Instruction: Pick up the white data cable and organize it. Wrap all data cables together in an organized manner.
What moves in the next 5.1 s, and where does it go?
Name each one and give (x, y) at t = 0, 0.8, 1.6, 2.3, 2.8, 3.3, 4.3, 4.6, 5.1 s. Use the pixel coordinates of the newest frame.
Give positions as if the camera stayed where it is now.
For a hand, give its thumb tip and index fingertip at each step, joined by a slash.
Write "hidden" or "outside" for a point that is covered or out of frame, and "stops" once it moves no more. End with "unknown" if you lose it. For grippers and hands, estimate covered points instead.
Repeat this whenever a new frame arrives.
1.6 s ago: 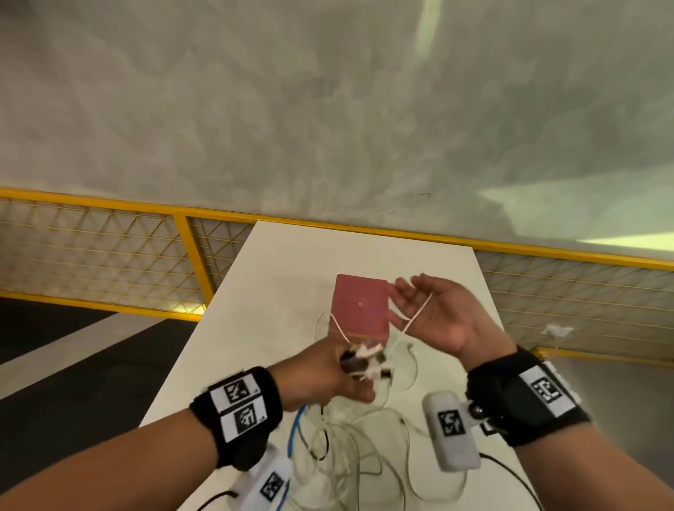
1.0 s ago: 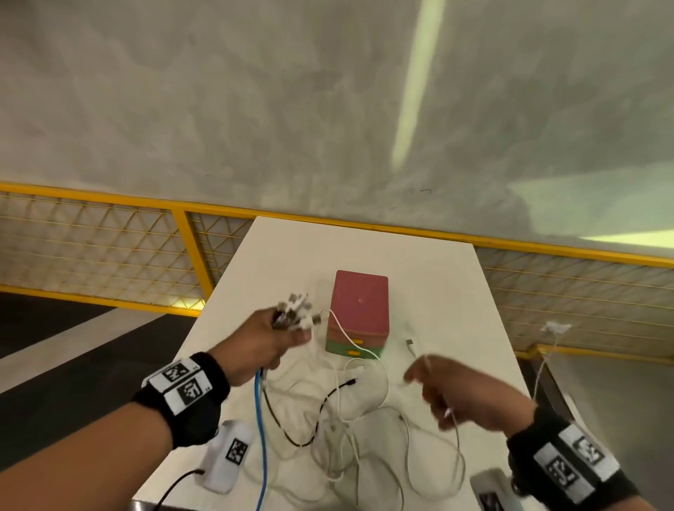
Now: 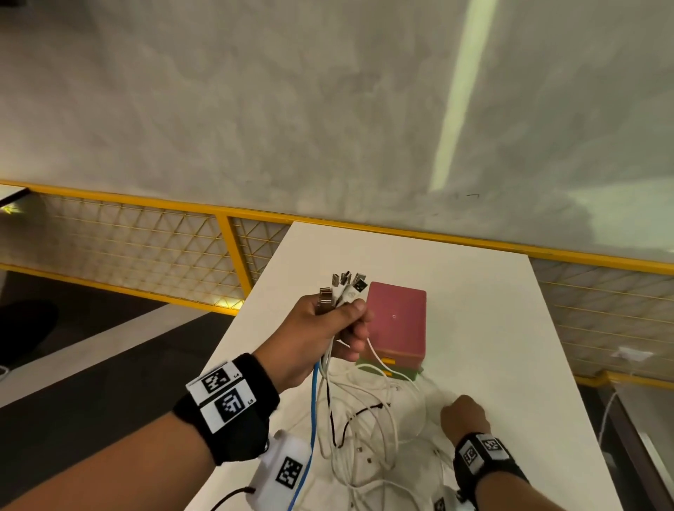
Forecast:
bundle of white, blue and black data cables: (337, 311) (377, 312) (355, 358) (405, 314) (341, 287) (332, 237) (281, 244) (371, 277) (349, 304)
left hand: (360, 302)/(371, 321) (397, 280)/(424, 297) (375, 367)/(376, 384) (424, 335)/(422, 320) (367, 294)/(363, 305) (375, 115)/(388, 162) (285, 139)/(298, 174) (399, 214)/(406, 251) (382, 247)/(391, 282)
right hand: (449, 413)/(453, 415) (397, 342)/(381, 343) (464, 305)/(460, 317) (418, 305)/(386, 299) (437, 358)/(455, 377) (309, 355)/(312, 340) (449, 451)/(453, 356) (337, 334)/(352, 290) (330, 358)/(335, 371)

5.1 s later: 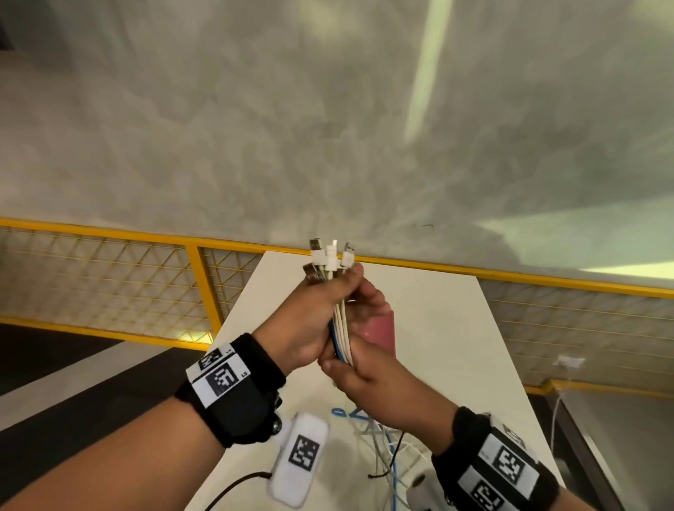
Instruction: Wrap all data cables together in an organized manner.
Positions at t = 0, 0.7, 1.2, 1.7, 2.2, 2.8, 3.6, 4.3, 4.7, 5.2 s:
bundle of white, blue and black data cables: (338, 314) (349, 393) (357, 369) (350, 336) (355, 326) (344, 334) (330, 361) (348, 379) (335, 347) (353, 350)
left hand: (363, 267)/(371, 294) (365, 342)/(371, 378) (387, 374)/(379, 389) (359, 344)/(355, 356) (385, 315)/(384, 337) (369, 310)/(371, 318) (363, 346)/(354, 351) (366, 401)/(374, 395) (360, 342)/(361, 350) (373, 328)/(382, 330)
right hand: (323, 362)/(329, 370) (374, 386)/(376, 384) (377, 370)/(374, 375) (385, 363)/(382, 357) (369, 330)/(357, 316) (353, 371)/(336, 313) (370, 408)/(369, 408) (364, 385)/(372, 357) (374, 349)/(378, 358) (367, 369)/(349, 312)

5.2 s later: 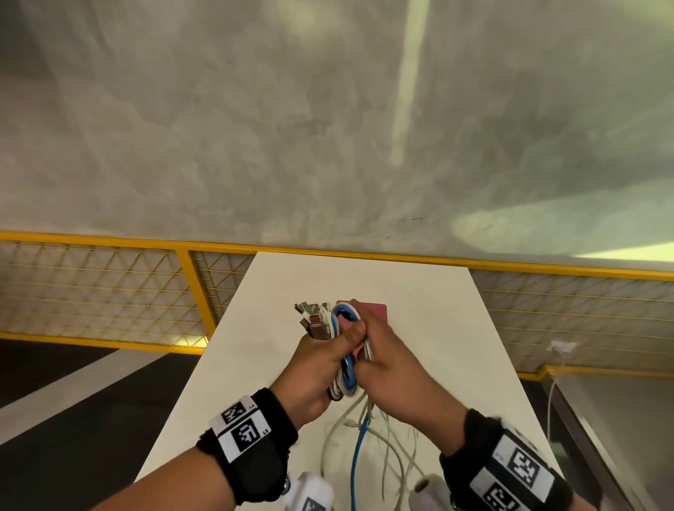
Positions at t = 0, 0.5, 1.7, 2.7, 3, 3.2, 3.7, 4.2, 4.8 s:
bundle of white, blue and black data cables: (343, 346) (344, 341) (312, 284) (300, 264) (330, 285) (311, 291) (314, 347) (365, 359) (358, 359)
left hand: (361, 323)/(372, 324) (365, 318)/(373, 315) (322, 261)/(321, 262) (313, 243)/(310, 251) (359, 271)/(350, 278) (335, 263)/(323, 271) (349, 328)/(337, 342) (384, 338)/(385, 336) (369, 360)/(379, 356)
right hand: (357, 363)/(338, 308) (350, 372)/(356, 286) (338, 387)/(356, 370) (453, 324)/(463, 313) (327, 356)/(343, 299) (349, 388)/(346, 389) (387, 379)/(387, 380) (379, 337)/(372, 340) (367, 335)/(372, 329)

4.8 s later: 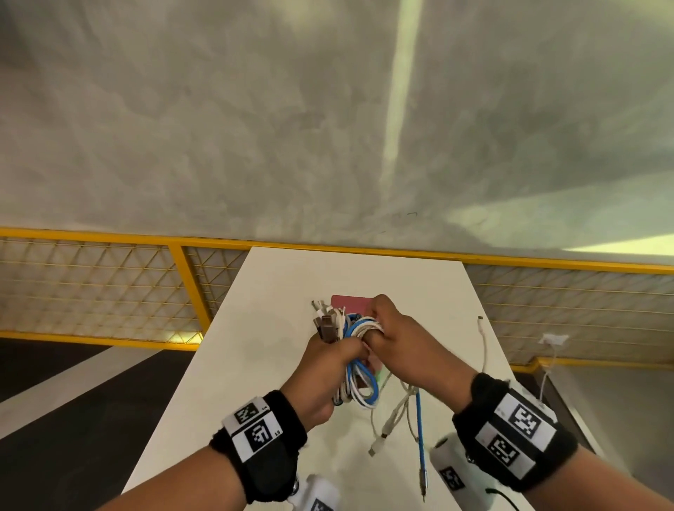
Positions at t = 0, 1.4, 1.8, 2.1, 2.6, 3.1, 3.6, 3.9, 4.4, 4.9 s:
bundle of white, blue and black data cables: (354, 353) (351, 346) (344, 342) (331, 325) (315, 334) (339, 359) (348, 355) (328, 339) (339, 333) (343, 331)
left hand: (365, 354)/(375, 349) (384, 350)/(378, 340) (361, 329)/(359, 323) (340, 298)/(342, 301) (335, 313)/(334, 307) (365, 357)/(363, 351) (367, 375)/(374, 358) (346, 339)/(343, 341) (356, 330)/(358, 333) (357, 326)/(368, 319)
right hand: (362, 329)/(367, 323) (365, 371)/(358, 368) (353, 381)/(338, 341) (346, 392)/(346, 328) (379, 370)/(375, 372) (376, 353)/(370, 343) (364, 353)/(360, 323) (371, 343)/(364, 326) (372, 319)/(395, 282) (368, 322)/(348, 320)

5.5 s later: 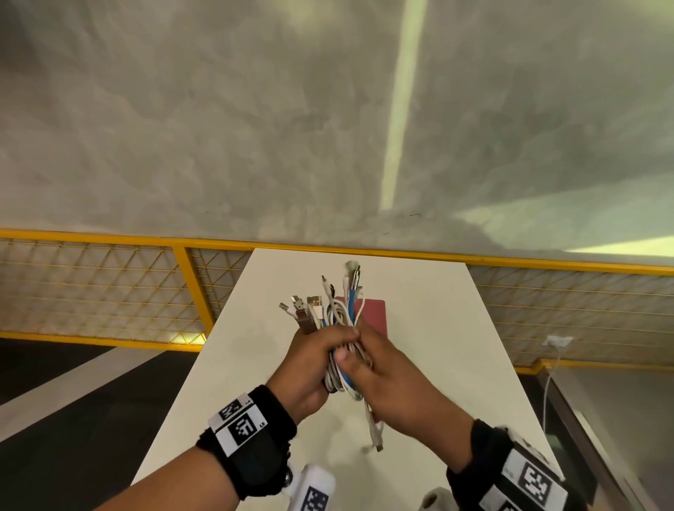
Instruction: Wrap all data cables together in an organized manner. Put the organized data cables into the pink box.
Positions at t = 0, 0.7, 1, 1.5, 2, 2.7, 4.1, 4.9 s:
bundle of white, blue and black data cables: (339, 332) (338, 342) (328, 333) (335, 349) (348, 349) (353, 353) (306, 356) (314, 368)
left hand: (357, 333)/(363, 325) (354, 328)/(355, 329) (338, 319)/(338, 322) (353, 341)/(348, 346) (365, 339)/(365, 334) (371, 370)/(373, 353) (319, 358)/(313, 357) (322, 375)/(324, 371)
right hand: (336, 347)/(331, 311) (336, 397)/(334, 332) (396, 383)/(378, 367) (398, 372)/(389, 371) (366, 364)/(347, 345) (399, 301)/(387, 306) (356, 377)/(353, 378) (355, 391)/(348, 392)

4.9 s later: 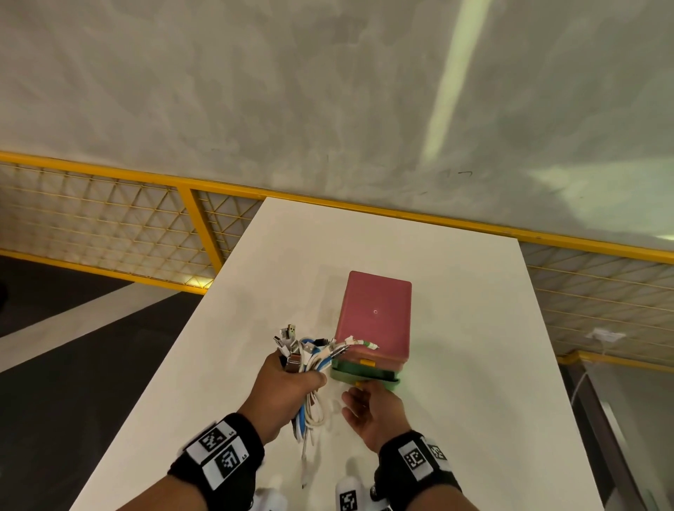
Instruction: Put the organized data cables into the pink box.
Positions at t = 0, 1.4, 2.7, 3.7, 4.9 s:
bundle of white, blue and black data cables: (310, 369) (377, 395) (372, 383) (348, 401) (355, 377)
green drawer of the pink box: (364, 376) (375, 399) (372, 389) (357, 402) (362, 386)
left hand: (320, 378)/(322, 377) (352, 396)/(350, 368) (354, 410)/(351, 374) (338, 441)/(338, 392) (351, 412)/(354, 382)
right hand: (360, 390)/(352, 388) (378, 435)/(379, 449) (365, 430)/(351, 390) (359, 411)/(363, 377) (351, 431)/(357, 391)

